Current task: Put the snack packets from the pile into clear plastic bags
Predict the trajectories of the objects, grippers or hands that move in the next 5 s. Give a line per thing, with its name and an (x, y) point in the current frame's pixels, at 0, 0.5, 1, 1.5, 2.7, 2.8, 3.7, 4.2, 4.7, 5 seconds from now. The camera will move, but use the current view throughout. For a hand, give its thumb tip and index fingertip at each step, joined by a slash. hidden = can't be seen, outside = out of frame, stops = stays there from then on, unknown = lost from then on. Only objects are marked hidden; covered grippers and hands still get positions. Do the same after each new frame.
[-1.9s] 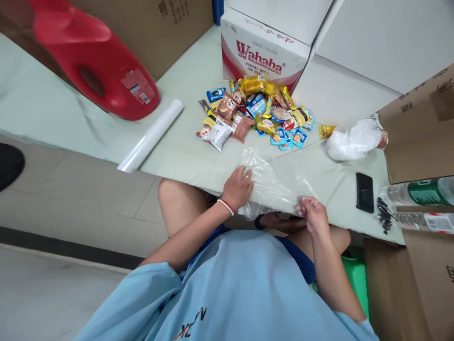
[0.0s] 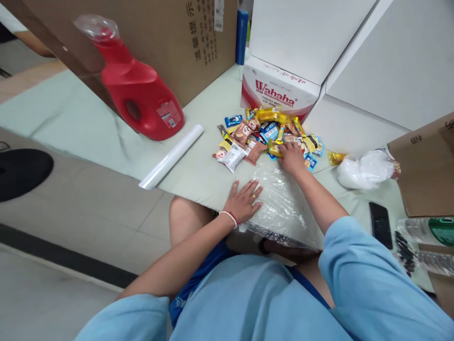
clear plastic bag: (280, 204) (282, 211) (281, 207) (282, 210) (283, 208) (284, 206) (285, 197) (278, 190) stops
yellow snack packet: (275, 150) (276, 201) (271, 198) (271, 198) (271, 198) (271, 198) (271, 198) (271, 198) (281, 202) (282, 202)
blue snack packet: (290, 161) (290, 161) (288, 159) (278, 195) (280, 197) (279, 195) (280, 195) stops
left hand: (262, 203)/(264, 188) (261, 202)/(264, 188) (261, 201)/(262, 184) (261, 201)/(262, 185) (261, 201)/(262, 184) (261, 201)/(262, 184) (252, 203)/(251, 204) (248, 165)/(248, 160) (282, 201)/(287, 197) (282, 201)/(287, 197)
right hand: (281, 156)/(279, 146) (283, 195)/(275, 192) (284, 162)/(290, 158) (281, 193)/(282, 184) (277, 208)/(275, 186) (277, 206)/(275, 185) (312, 227)/(308, 230) (305, 195)/(303, 196) (285, 177)/(284, 166) (287, 174)/(283, 173)

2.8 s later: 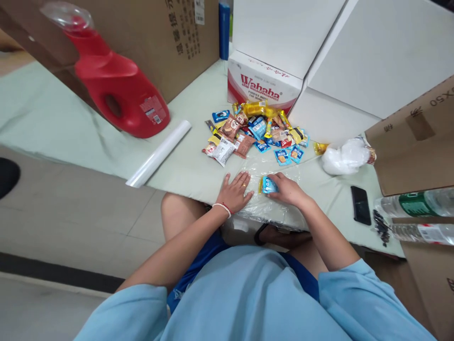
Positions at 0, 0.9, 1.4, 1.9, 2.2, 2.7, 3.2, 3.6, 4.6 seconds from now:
clear plastic bag: (274, 195) (271, 186) (265, 181) (266, 181) (267, 182) (269, 187) (270, 186) (276, 184) (276, 189)
yellow snack packet: (261, 185) (261, 185) (261, 185) (272, 192) (273, 192) hidden hidden hidden (276, 192)
left hand: (252, 192)/(252, 176) (244, 194)/(243, 195) (238, 158)/(238, 153) (272, 190)/(276, 187) (272, 190)/(276, 186) (254, 187)/(261, 188) (254, 182)/(248, 179) (272, 186)/(273, 187) (268, 196)/(274, 187)
right hand: (268, 196)/(265, 176) (300, 210)/(297, 214) (293, 183)/(292, 185) (274, 168)/(273, 158) (275, 165)/(272, 164) (272, 192)/(263, 190) (271, 198)/(263, 194) (273, 198)/(266, 195) (297, 195)/(295, 195)

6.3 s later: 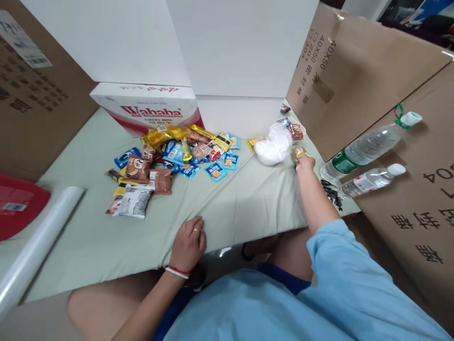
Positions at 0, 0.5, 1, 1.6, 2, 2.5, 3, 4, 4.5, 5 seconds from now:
clear plastic bag: hidden hidden hidden (223, 189) (200, 230) (207, 234) (213, 234) (198, 236) (199, 245) (207, 254)
left hand: (201, 230)/(206, 221) (201, 231)/(207, 222) (202, 232)/(208, 223) (199, 231)/(204, 227) (194, 236)/(198, 232) (202, 234)/(197, 230) (188, 242)/(192, 241) (179, 231)/(178, 235) (178, 235)/(178, 238) (181, 235)/(185, 239)

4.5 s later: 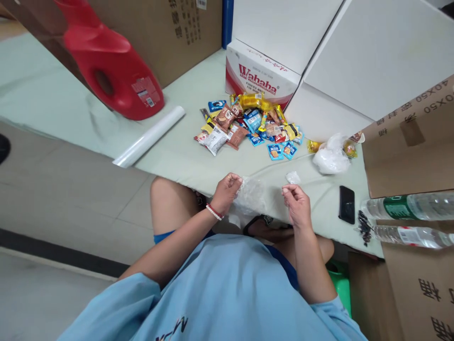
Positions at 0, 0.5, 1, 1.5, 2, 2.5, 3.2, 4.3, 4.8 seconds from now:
clear plastic bag: (254, 196) (260, 205) (265, 198) (261, 193) (257, 177) (245, 195) (246, 179) (269, 183) (274, 184)
left hand: (246, 179)/(239, 183) (252, 181)/(244, 186) (249, 187)/(241, 188) (250, 183)/(249, 189) (233, 169)/(238, 174) unknown
right hand: (281, 190)/(279, 189) (274, 198)/(276, 199) (300, 185)/(301, 188) (271, 179)/(269, 176) (287, 175)/(290, 176) (277, 203)/(279, 204) (274, 162)/(274, 154) (292, 169)/(298, 154) (303, 160)/(301, 160)

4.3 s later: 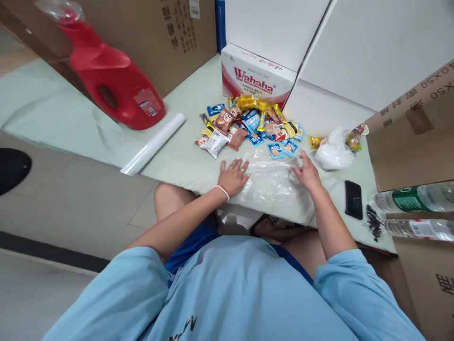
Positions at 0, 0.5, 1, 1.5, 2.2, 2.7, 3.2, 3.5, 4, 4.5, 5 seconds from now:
clear plastic bag: (271, 182) (276, 183) (265, 180) (264, 177) (259, 178) (261, 185) (255, 182) (258, 183) (257, 185) (257, 183) (254, 181)
brown snack packet: (223, 120) (223, 120) (223, 120) (223, 120) (226, 111) (253, 167) (258, 181) stops
blue snack packet: (255, 138) (255, 138) (255, 138) (255, 138) (255, 138) (255, 138) (253, 140) (281, 124) (254, 165) (262, 168) (259, 174)
left hand: (249, 173)/(249, 162) (249, 184)/(252, 175) (244, 177)/(247, 168) (242, 179)/(245, 168) (243, 179)/(244, 167) (242, 178)/(245, 167) (241, 178)/(242, 164) (241, 177)/(243, 165) (241, 178)/(243, 165) (241, 178)/(242, 165) (235, 185)/(236, 172)
right hand: (294, 166)/(299, 150) (304, 156)/(303, 157) unknown

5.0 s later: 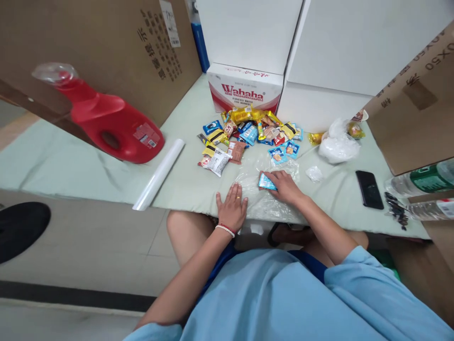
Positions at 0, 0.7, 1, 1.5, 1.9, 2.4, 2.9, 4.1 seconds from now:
clear plastic bag: (264, 189) (260, 193) (266, 196) (280, 188) (273, 183) (264, 180) (262, 176) (278, 179)
brown snack packet: (268, 190) (268, 190) (268, 190) (268, 190) (268, 190) (268, 190) (268, 190) (281, 185)
left hand: (246, 198)/(244, 184) (236, 198)/(235, 186) (239, 204)/(248, 193) (259, 197)/(279, 196) (243, 194)/(252, 188) (238, 182)/(238, 191) (238, 183)/(235, 177) (264, 182)/(271, 180)
right hand: (269, 188)/(264, 172) (265, 192)/(258, 178) (267, 192)/(262, 177) (286, 218)/(283, 203) (294, 200)/(291, 200) (283, 171)/(290, 179) (265, 167)/(259, 151) (286, 174)/(287, 164)

